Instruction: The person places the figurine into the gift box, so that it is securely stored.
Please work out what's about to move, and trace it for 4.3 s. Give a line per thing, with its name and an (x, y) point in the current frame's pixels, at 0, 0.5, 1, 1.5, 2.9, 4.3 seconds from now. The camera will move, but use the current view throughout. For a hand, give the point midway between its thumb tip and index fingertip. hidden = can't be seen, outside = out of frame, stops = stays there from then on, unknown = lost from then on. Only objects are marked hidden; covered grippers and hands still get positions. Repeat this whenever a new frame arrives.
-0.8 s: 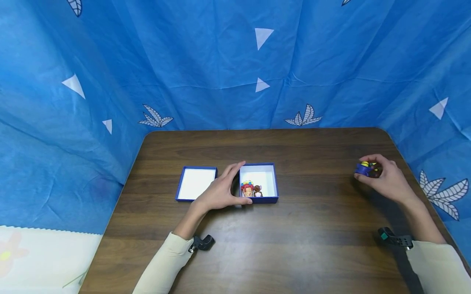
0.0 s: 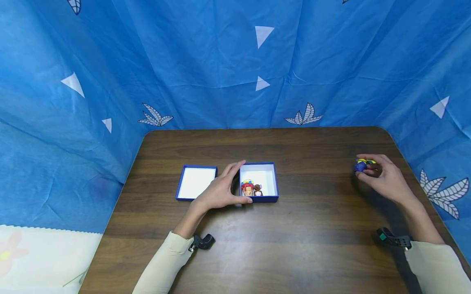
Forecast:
yellow minion figurine in blue outfit: (360, 166) (358, 165) (357, 166) (353, 167) (349, 165) (309, 166)
right hand: (362, 166) (360, 166) (358, 167) (359, 168) (355, 166) (313, 167)

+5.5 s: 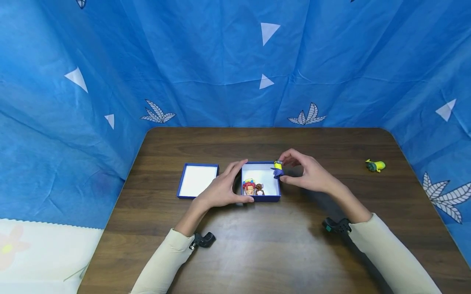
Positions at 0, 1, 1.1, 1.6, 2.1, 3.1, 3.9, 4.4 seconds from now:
yellow minion figurine in blue outfit: (277, 169) (269, 179) (268, 181) (268, 185) stops
right hand: (281, 170) (271, 181) (270, 181) (270, 185) (269, 187) (276, 177) (318, 173) (351, 164)

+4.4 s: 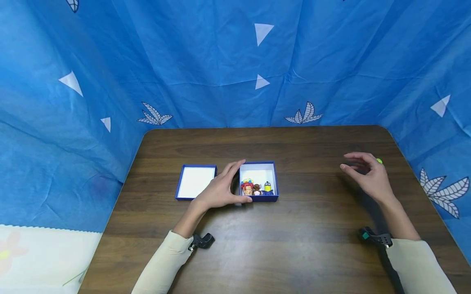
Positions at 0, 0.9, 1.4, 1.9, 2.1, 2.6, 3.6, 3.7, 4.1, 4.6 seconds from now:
right hand: (348, 162) (381, 160) (379, 162) (383, 158) (385, 158) (384, 158) (380, 155) (379, 155) (375, 156) (373, 156)

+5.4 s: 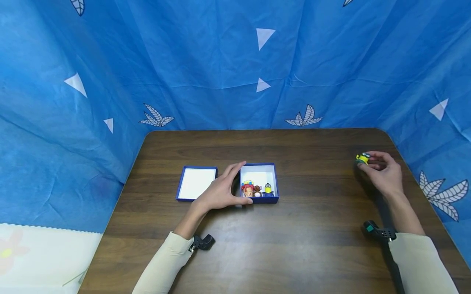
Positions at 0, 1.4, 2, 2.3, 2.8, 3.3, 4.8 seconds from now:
yellow minion figurine with green base: (363, 159) (323, 161) (302, 165) (295, 165) (282, 167) (270, 169) (258, 177)
right hand: (367, 159) (326, 161) (305, 166) (297, 166) (284, 167) (271, 170) (257, 177)

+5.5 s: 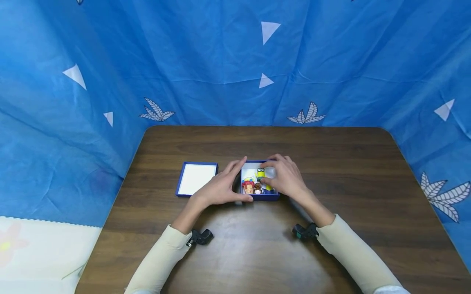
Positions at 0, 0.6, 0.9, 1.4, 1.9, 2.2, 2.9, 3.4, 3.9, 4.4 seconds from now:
blue gift box lid with white interior: (197, 179) (197, 179) (197, 179) (197, 179) (197, 179) (197, 179) (196, 181) (195, 175) (198, 168) (209, 168)
left hand: (249, 178) (245, 179) (233, 178) (204, 176) (187, 183) (187, 181) (187, 181) (183, 176) (183, 171) (192, 173)
right hand: (260, 174) (263, 173) (274, 167) (279, 169) (243, 175) (222, 178) (210, 181) (210, 175) (215, 166) (227, 164)

